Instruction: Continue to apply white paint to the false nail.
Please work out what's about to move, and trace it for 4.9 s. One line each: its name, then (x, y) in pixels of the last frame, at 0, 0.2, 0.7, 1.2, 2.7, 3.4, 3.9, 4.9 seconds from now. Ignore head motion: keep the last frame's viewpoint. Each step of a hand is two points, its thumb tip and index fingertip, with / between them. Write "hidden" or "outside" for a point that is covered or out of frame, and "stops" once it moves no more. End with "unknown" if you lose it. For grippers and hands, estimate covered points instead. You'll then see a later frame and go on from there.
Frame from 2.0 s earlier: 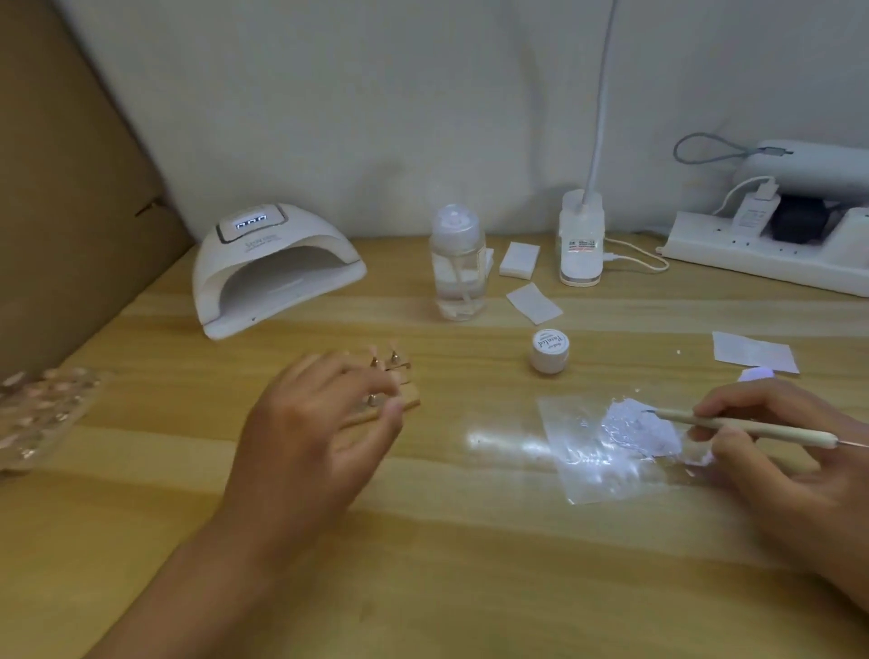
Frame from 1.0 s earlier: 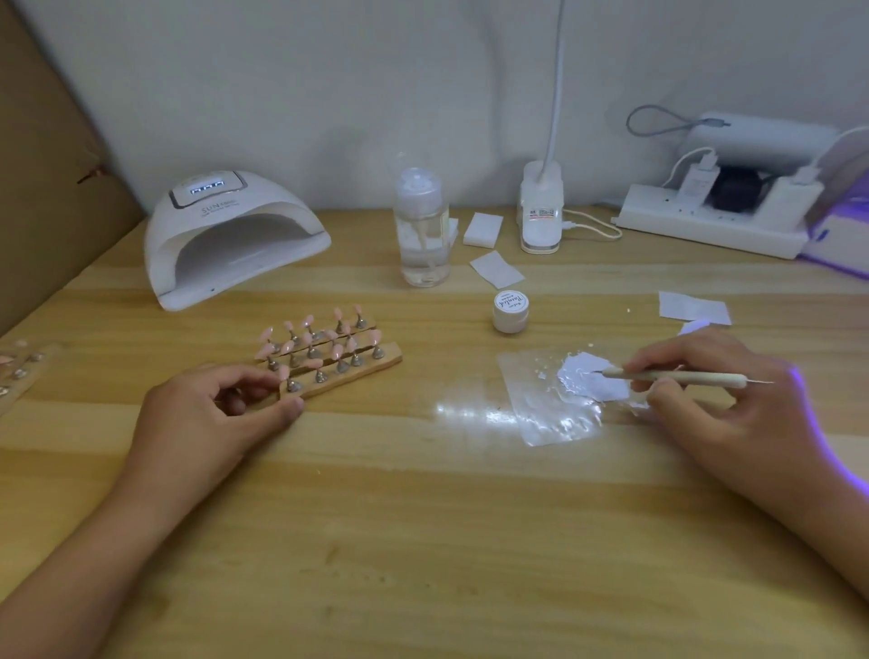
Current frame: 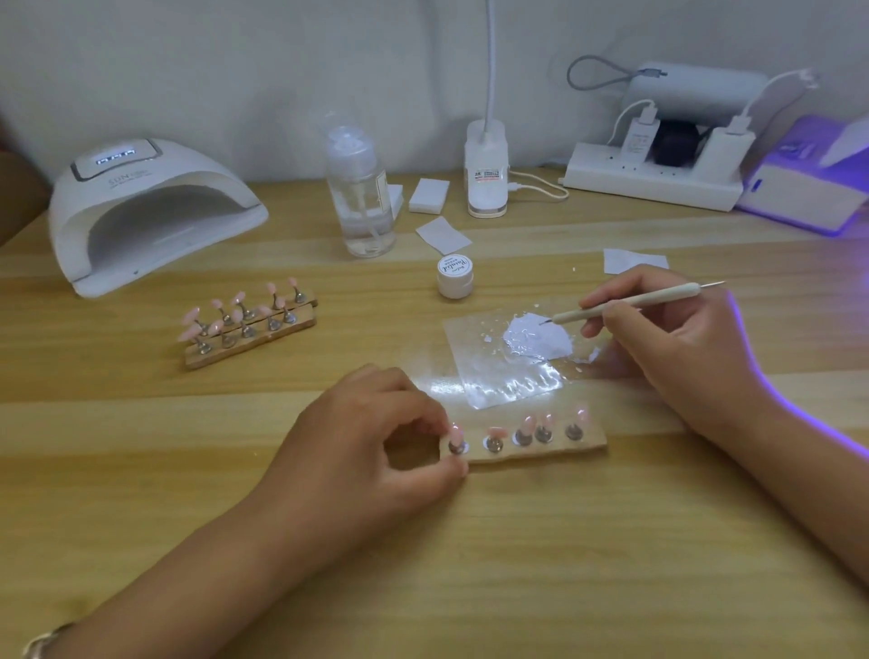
white dotting pen: (630, 303) (626, 304) (623, 302) (623, 303) (624, 296) (614, 300) (619, 299) (585, 281)
pink false nail on metal stand: (496, 438) (499, 435) (499, 435) (510, 448) (500, 384) (502, 384) (501, 384) (466, 353)
left hand: (468, 466)/(455, 449) (476, 469)/(465, 430) (496, 465)/(501, 414) (516, 433)/(502, 440) (512, 403)/(513, 388) (510, 397)/(507, 384) (509, 398)/(508, 382) (487, 369)/(485, 357)
right hand: (607, 304)/(583, 308) (593, 311)/(579, 309) (580, 309)/(570, 308) (579, 312)/(571, 312) (516, 265)/(536, 342) (499, 280)/(527, 349) (497, 284)/(523, 355) (528, 257)/(531, 318)

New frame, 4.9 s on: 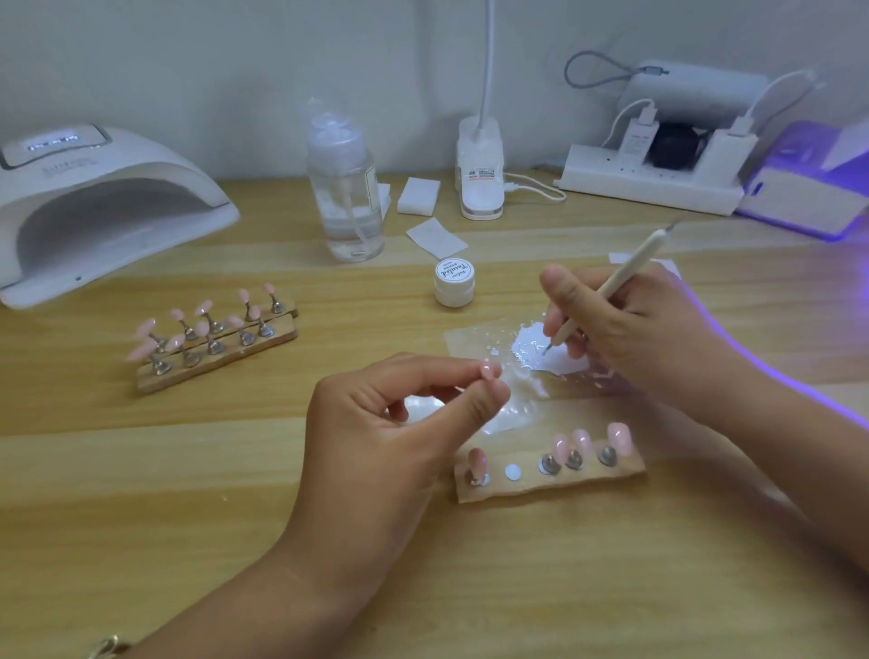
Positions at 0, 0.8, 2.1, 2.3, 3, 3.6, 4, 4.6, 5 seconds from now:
white dotting pen: (611, 287) (699, 304) (679, 319) (687, 308) (609, 292) (715, 252) (688, 315) stops
pink false nail on metal stand: (489, 372) (510, 394) (514, 401) (513, 399) (508, 392) (505, 391) (510, 394) stops
left hand: (517, 392)/(513, 377) (541, 427)/(523, 410) (536, 421)/(526, 415) (535, 421)/(526, 413) (535, 413)/(520, 412) (538, 419)/(520, 415) (535, 416)/(523, 402) stops
right hand: (547, 259)/(547, 328) (554, 263)/(575, 363) (529, 293)/(549, 378) (544, 270)/(559, 361) (548, 271)/(550, 329) (600, 199)/(600, 294) (564, 259)/(567, 362) (541, 276)/(557, 373) (541, 284)/(552, 374)

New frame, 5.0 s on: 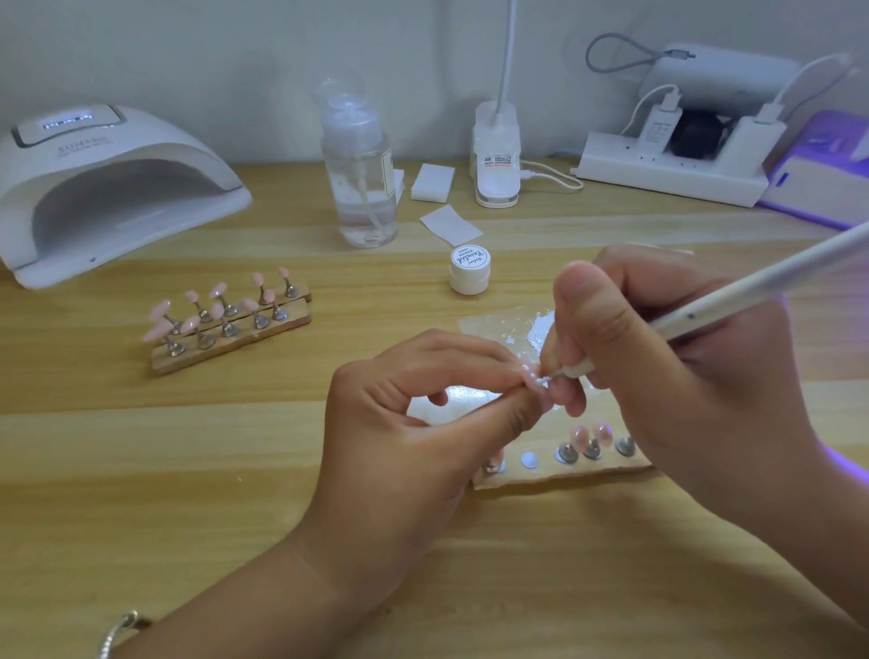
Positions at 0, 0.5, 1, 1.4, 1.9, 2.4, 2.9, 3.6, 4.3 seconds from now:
white dotting pen: (726, 302) (832, 205) (831, 199) (822, 201) (698, 273) (674, 278) (668, 283) (692, 271) (702, 332)
pink false nail on metal stand: (535, 383) (528, 377) (546, 438) (539, 444) (538, 455) stops
pink false nail on metal stand: (493, 462) (493, 462) (493, 462) (493, 462) (502, 452) (506, 458) (509, 483) (494, 392) (519, 411)
left hand: (554, 404)/(546, 387) (552, 404)/(545, 393) (570, 465)/(561, 453) (576, 463)/(565, 430) (514, 481)/(510, 460) (514, 469)/(507, 465) (503, 467)/(504, 478) (491, 402)/(503, 406) (515, 409)/(522, 400)
right hand: (571, 266)/(577, 360) (732, 84)/(726, 214) (705, 123)/(699, 228) (690, 136)/(679, 243) (622, 235)/(605, 301) (624, 239)/(593, 304) (615, 242)/(590, 306) (636, 230)/(599, 293) (573, 275)/(573, 370)

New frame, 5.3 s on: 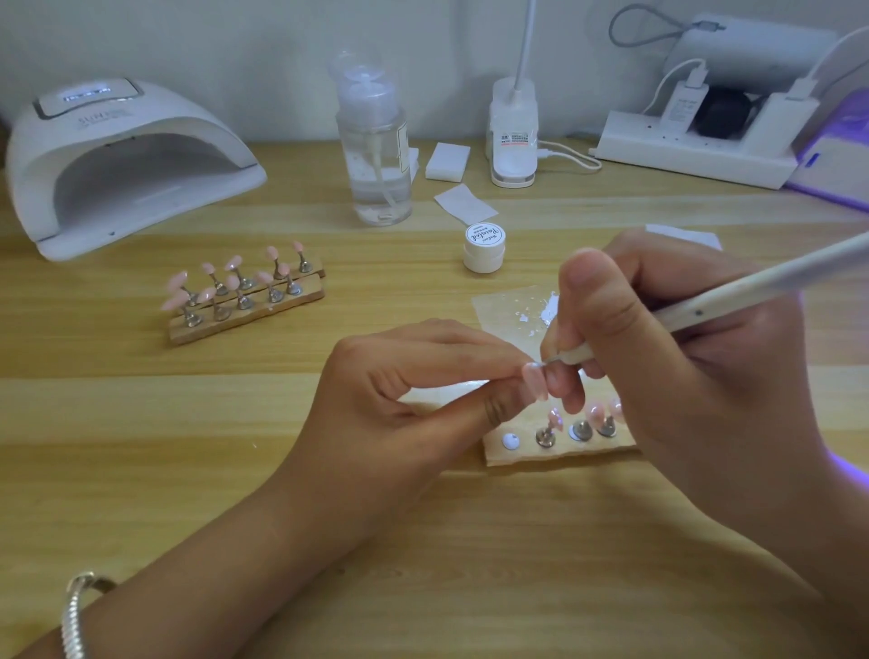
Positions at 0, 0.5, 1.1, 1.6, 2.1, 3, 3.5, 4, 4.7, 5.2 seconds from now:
white dotting pen: (720, 300) (767, 239) (665, 254) (762, 218) (734, 304) (718, 310) (728, 300) (777, 183) (759, 205) (727, 307)
pink false nail on metal stand: (534, 380) (528, 377) (517, 373) (518, 373) (523, 376) (528, 383) (526, 381) (519, 374) stops
left hand: (529, 381)/(543, 367) (526, 374)/(535, 362) (526, 376)/(526, 387) (528, 376)/(533, 376) (525, 376)/(538, 371) (535, 379)/(545, 392) (533, 385)/(540, 384) (523, 373)/(526, 370) (525, 374)/(528, 372) (523, 374)/(532, 365)
right hand: (571, 258)/(568, 346) (651, 168)/(631, 281) (599, 228)/(587, 287) (648, 145)/(595, 246) (574, 258)/(577, 354) (553, 273)/(563, 363) (558, 267)/(571, 359) (702, 93)/(637, 229) (631, 149)/(605, 259) (560, 270)/(562, 358)

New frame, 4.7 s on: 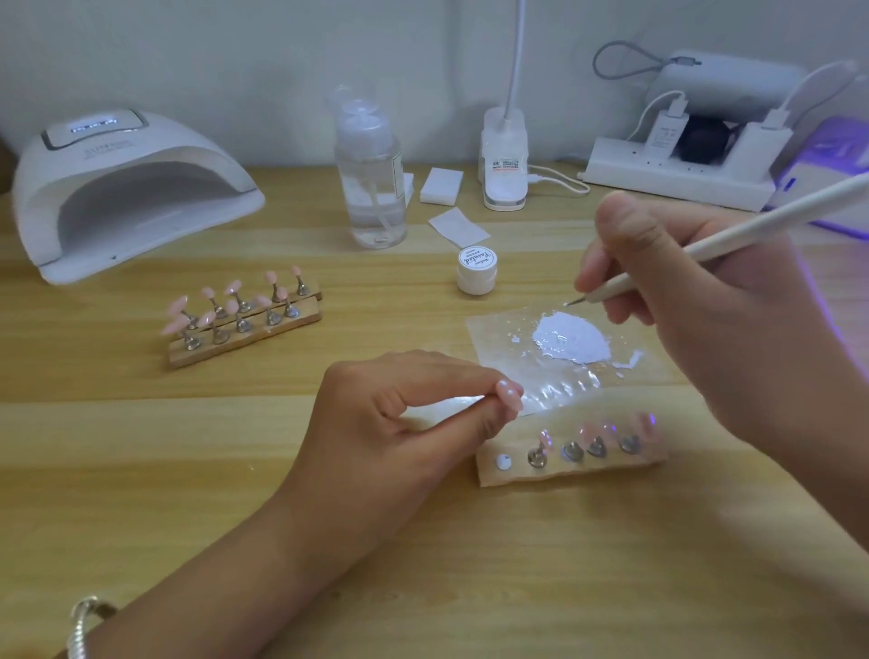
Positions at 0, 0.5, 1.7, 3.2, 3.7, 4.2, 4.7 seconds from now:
white dotting pen: (726, 240) (698, 338) (709, 311) (797, 198) (661, 284) (750, 242) (741, 293)
pink false nail on metal stand: (509, 397) (510, 395) (507, 394) (511, 462) stops
pink false nail on metal stand: (578, 444) (578, 444) (578, 444) (586, 442) (581, 420) (521, 357) (555, 388)
left hand: (514, 397)/(518, 395) (513, 397)/(522, 388) (511, 395)/(515, 384) (599, 441)/(588, 441) (587, 408)/(582, 416) (537, 366)/(545, 361) (567, 385)/(576, 383)
right hand: (608, 188)/(588, 288) (544, 301)/(548, 383) (575, 262)/(581, 355) (639, 181)/(645, 261) (585, 262)/(589, 316) (602, 220)/(610, 287) (595, 251)/(602, 350)

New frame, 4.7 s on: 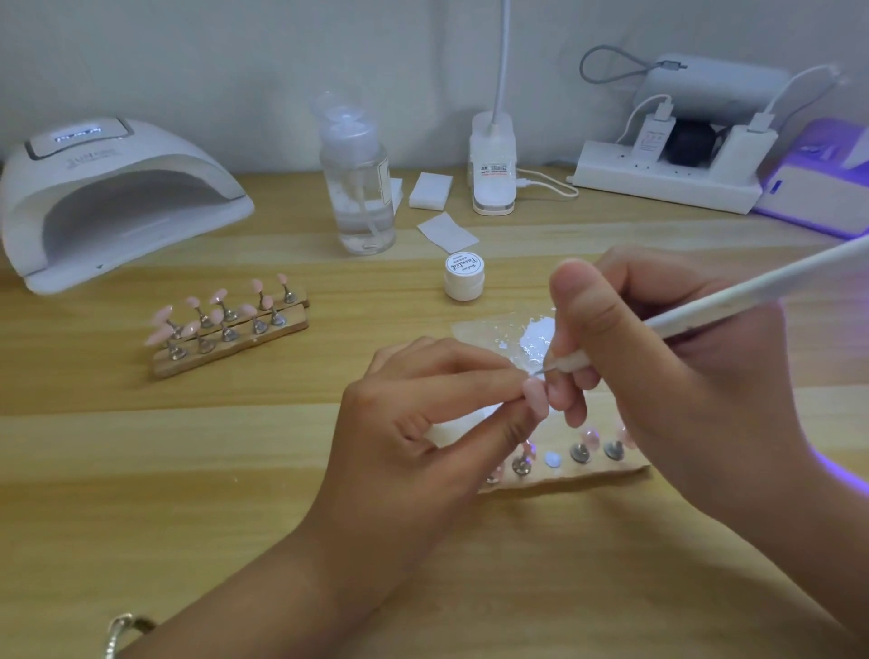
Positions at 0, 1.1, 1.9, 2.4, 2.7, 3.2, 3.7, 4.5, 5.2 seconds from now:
white dotting pen: (713, 303) (727, 287) (642, 293) (742, 241) (732, 289) (710, 305) (708, 306) (653, 272) (734, 234)
pink false nail on metal stand: (535, 397) (536, 398) (534, 396) (528, 394) (526, 390) (527, 392) (528, 393) (520, 384) (519, 383)
left hand: (547, 394)/(557, 392) (545, 396)/(556, 395) (546, 393)/(544, 408) (545, 392)/(547, 400) (539, 387)/(551, 387) (541, 387)/(557, 379) (543, 391)/(568, 375) (535, 384)/(540, 391) (535, 380)/(541, 385)
right hand: (569, 261)/(579, 359) (601, 223)/(603, 327) (560, 277)/(574, 331) (607, 205)/(611, 286) (578, 248)/(590, 349) (547, 275)/(564, 367) (539, 285)/(557, 364) (576, 257)/(585, 305) (603, 190)/(598, 262)

